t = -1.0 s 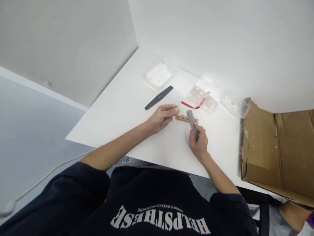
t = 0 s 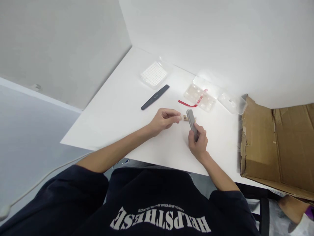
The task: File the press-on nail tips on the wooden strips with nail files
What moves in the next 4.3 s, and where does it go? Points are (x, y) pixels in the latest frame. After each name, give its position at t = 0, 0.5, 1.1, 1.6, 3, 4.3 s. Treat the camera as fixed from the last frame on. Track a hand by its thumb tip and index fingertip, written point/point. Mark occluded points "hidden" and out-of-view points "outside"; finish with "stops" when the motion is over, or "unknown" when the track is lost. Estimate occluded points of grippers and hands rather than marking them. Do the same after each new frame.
grey nail buffer: (192, 124) (192, 121) (194, 123) (191, 128) (192, 127) (187, 130)
clear press-on nail tip: (181, 117) (176, 115) (184, 121) (186, 130) (188, 130) hidden
left hand: (184, 120)/(179, 121) (176, 113)/(171, 119) (186, 124)/(182, 125) (188, 131)/(183, 134) (191, 133)/(188, 130) (182, 133)/(178, 129)
right hand: (190, 132)/(193, 122) (192, 130)/(194, 120) (189, 132)/(198, 118) (184, 134)/(186, 127) (187, 131)/(188, 127) (193, 136)/(184, 126)

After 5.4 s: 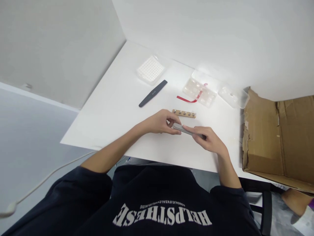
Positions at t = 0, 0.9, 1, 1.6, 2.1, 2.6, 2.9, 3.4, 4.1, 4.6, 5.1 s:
grey nail buffer: (186, 130) (186, 132) (188, 128) (185, 130) (184, 132) (187, 133) (198, 122) (207, 116) (210, 120) stops
left hand: (181, 133)/(179, 129) (180, 135)/(179, 131) (180, 133)/(178, 130) (179, 133)/(179, 127) (180, 136)/(179, 132) (180, 136)/(180, 132) (181, 134)/(180, 129) (182, 134)/(184, 128) (184, 125)/(181, 125) (184, 124)/(178, 124) (184, 123)/(180, 126)
right hand: (194, 134)/(182, 127) (193, 136)/(181, 129) (196, 132)/(185, 123) (193, 134)/(182, 126) (193, 136)/(180, 129) (194, 136)/(181, 129) (202, 128)/(194, 118) (208, 117)/(209, 111) (185, 124)/(184, 126) (184, 125)/(183, 127) (182, 125)/(183, 129)

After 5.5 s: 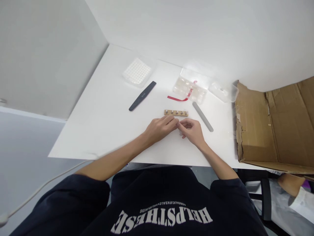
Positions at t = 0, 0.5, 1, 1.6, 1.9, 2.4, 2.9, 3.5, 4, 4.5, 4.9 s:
left hand: (177, 122)/(174, 124) (176, 121)/(174, 116) (170, 117)/(170, 108) (171, 117)/(170, 109) (171, 117)/(170, 110) (168, 115)/(169, 111) (169, 115)/(169, 111) (170, 114)/(170, 111) (168, 114)/(169, 110) (166, 112)/(167, 112) (166, 112)/(168, 111)
right hand: (175, 123)/(177, 126) (187, 113)/(186, 112) (185, 112)/(185, 111) (184, 113)/(184, 111) (183, 114)/(185, 113) (182, 113)/(186, 113) (183, 114)/(185, 113) (193, 108)/(195, 101) (208, 104)/(205, 103) (205, 106)/(202, 104) (204, 106)/(202, 104)

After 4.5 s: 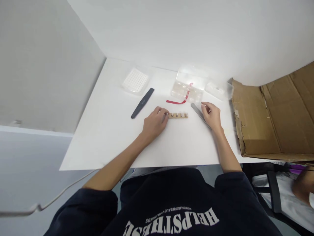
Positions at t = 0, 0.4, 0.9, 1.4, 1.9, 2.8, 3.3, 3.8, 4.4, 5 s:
left hand: (166, 116)/(168, 115) (166, 116)/(168, 115) (167, 116)/(168, 114) (167, 116)/(167, 113) (167, 117)/(168, 116) (197, 93)/(198, 94) (198, 92)/(196, 95) (197, 92)/(196, 94) (199, 89)/(199, 91) (197, 92)/(198, 95)

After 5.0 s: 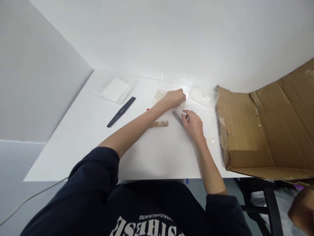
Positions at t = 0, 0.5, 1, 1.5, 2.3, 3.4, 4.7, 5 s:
black nail file: (121, 112) (121, 112) (121, 112) (121, 112) (121, 112) (121, 112) (130, 106) (119, 106)
clear press-on nail tip: hidden hidden (187, 93) (193, 93) (190, 104) (164, 122) (177, 115) (176, 115)
left hand: (181, 100)/(183, 103) (180, 102)/(181, 102) (186, 94)/(182, 98) (194, 93)/(191, 105) (186, 101)/(185, 109) (165, 124)/(163, 129) (134, 106)/(136, 104) (123, 91)/(133, 94)

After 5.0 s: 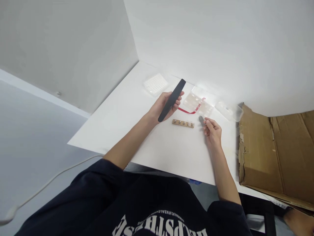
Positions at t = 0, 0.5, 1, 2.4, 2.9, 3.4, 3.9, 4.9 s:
black nail file: (172, 100) (194, 81) (209, 93) (196, 85) (204, 85) (206, 81) (205, 84) (203, 88)
clear press-on nail tip: (205, 119) (220, 109) (247, 95) (230, 91) (222, 93) (213, 96) (212, 95) (211, 97)
left hand: (176, 89)/(181, 93) (193, 71)/(195, 76) (212, 96)/(202, 86) (202, 67)/(218, 72) (209, 79)/(229, 74) (209, 79)/(233, 77) (210, 79)/(226, 81) (208, 80)/(229, 81)
right hand: (206, 120)/(205, 119) (222, 109)/(222, 108) (262, 89)/(255, 87) (228, 96)/(236, 89) unknown

